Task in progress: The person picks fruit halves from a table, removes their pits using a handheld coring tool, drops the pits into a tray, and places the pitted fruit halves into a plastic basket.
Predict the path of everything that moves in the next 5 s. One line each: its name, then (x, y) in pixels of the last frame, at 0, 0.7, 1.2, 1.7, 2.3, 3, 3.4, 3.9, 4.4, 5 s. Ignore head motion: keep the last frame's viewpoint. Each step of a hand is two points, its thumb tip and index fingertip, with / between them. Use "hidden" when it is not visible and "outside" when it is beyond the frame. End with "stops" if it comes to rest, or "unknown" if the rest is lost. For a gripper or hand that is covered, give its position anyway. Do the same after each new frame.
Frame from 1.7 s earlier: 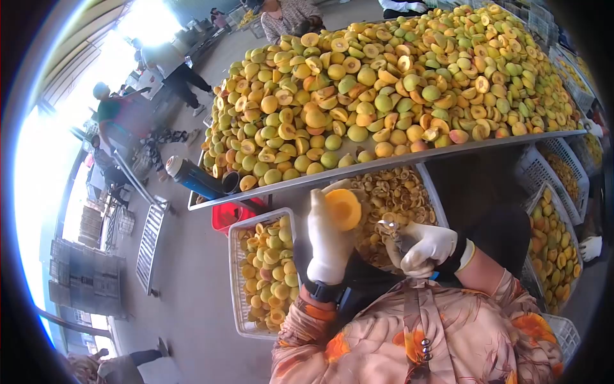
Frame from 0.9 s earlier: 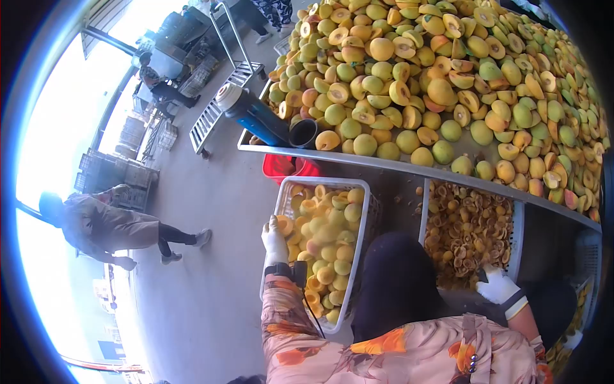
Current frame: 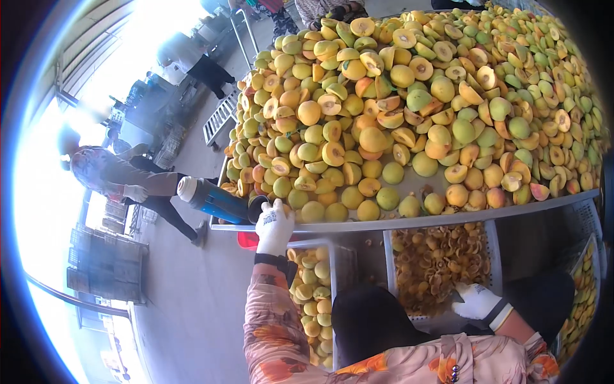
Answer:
metal coring tool: (455, 294) (444, 288) (455, 332) (457, 347) (470, 348) (469, 331) (478, 324) hidden hidden (496, 352)
yellow peach half: (283, 208) (317, 241) (449, 319) (470, 353) (475, 333) (494, 324) (511, 325) hidden hidden (508, 330)
left hand: (292, 214)/(278, 205) (293, 241)/(311, 219) (425, 319)/(448, 288) (462, 363)/(469, 325) (462, 329)/(480, 299) (477, 332)/(494, 290) (516, 327)/(516, 290) unknown
right hand: (455, 305)/(459, 292) (444, 305)/(451, 289) (447, 344)/(460, 326) (448, 357)/(457, 336) (456, 367)/(453, 344) (462, 343)/(469, 317) (471, 348)/(468, 328) unknown

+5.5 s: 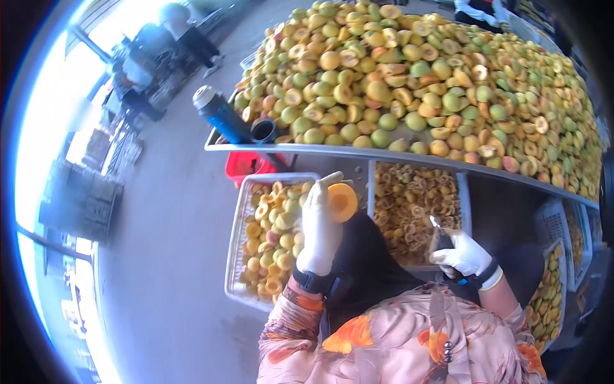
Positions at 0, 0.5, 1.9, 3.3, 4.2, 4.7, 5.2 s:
metal coring tool: (440, 237) (419, 240) (431, 229) (455, 253) (456, 252) (434, 239) (439, 229)
yellow peach half: (340, 202) (241, 270) hidden hidden hidden hidden hidden
yellow peach half: hidden hidden (345, 88) (470, 226) (443, 203) hidden hidden
left hand: (321, 187)/(338, 180) (242, 267)/(239, 261) (349, 93)/(334, 85) (471, 212)/(469, 198) (437, 180)/(445, 179) (321, 150)/(306, 130) (392, 96)/(378, 81)
right hand: (433, 259)/(436, 254) (416, 257)/(417, 248) (429, 238)/(432, 233) (448, 262)/(453, 244) (459, 284)/(455, 282) (435, 249)/(435, 241) (439, 237)/(440, 229)

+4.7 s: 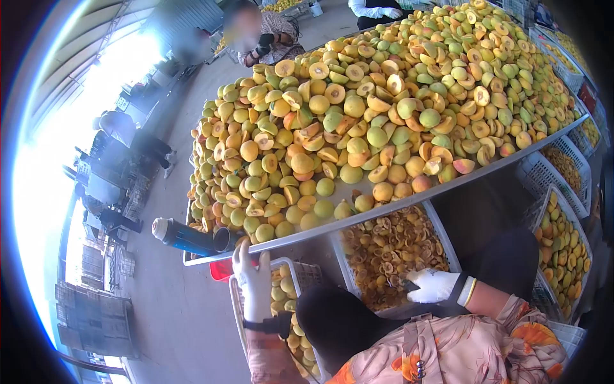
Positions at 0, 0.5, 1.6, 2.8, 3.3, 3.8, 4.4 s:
metal coring tool: (407, 285) (408, 275) (436, 292) (410, 296) (417, 303) (419, 297) (413, 310)
yellow peach half: hidden (299, 167) (419, 297) (400, 283) (409, 283) (415, 275) (387, 277)
left hand: (268, 255)/(247, 242) (311, 171)/(294, 160) (411, 308)/(408, 277) (384, 278)/(387, 261) (396, 279)/(401, 258) (402, 267)/(408, 248) (366, 266)/(383, 249)
right hand: (410, 296)/(410, 285) (409, 285)/(410, 273) (423, 310)/(432, 295) (407, 310)/(400, 290) (414, 327)/(403, 317) (418, 321)/(410, 316) (424, 341)/(423, 337)

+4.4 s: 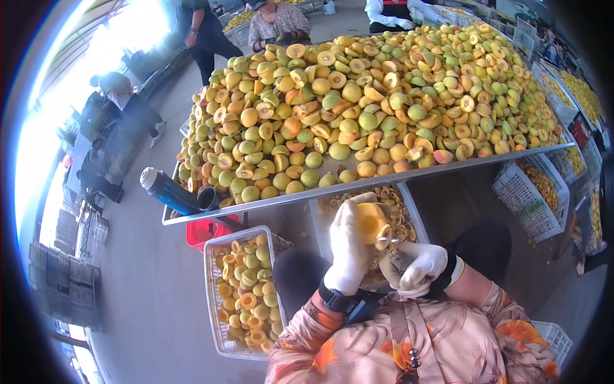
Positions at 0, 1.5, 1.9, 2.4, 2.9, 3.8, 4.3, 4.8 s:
metal coring tool: (393, 252) (380, 242) (384, 236) (393, 224) (400, 257) (385, 257) (392, 246) (397, 236)
yellow peach half: hidden hidden (318, 133) (351, 189) (395, 233) (298, 235) hidden hidden
left hand: (353, 205)/(367, 200) (303, 149)/(302, 132) (315, 141)/(310, 128) (349, 187)/(355, 174) (380, 223)/(391, 211) (292, 220)/(299, 217) (342, 147)/(327, 136) (331, 146)/(313, 136)
right hand: (405, 282)/(403, 283) (377, 255)/(382, 251) (388, 251)/(383, 244) (393, 242)/(395, 230) (393, 269)/(398, 251) (391, 269)/(393, 258) (396, 254)/(394, 249) (404, 260)/(403, 255)

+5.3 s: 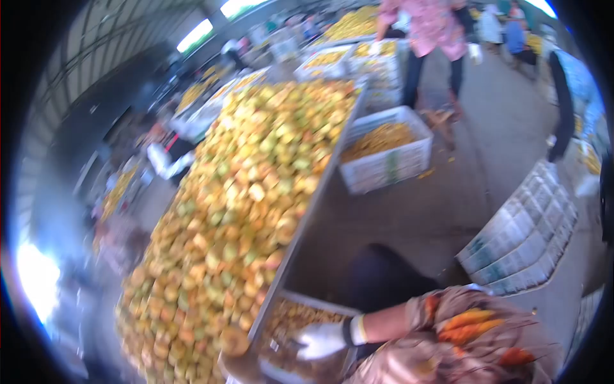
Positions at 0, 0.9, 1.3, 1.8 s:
yellow peach half: (234, 341) (269, 343) (266, 343) (261, 345)
left hand: (231, 345)/(233, 336) (256, 348)/(261, 335) (243, 348)/(251, 336) (243, 353)/(247, 336)
right hand: (300, 352)/(298, 345) (296, 357)/(286, 341) (287, 366)/(277, 354) (284, 361)/(276, 350)

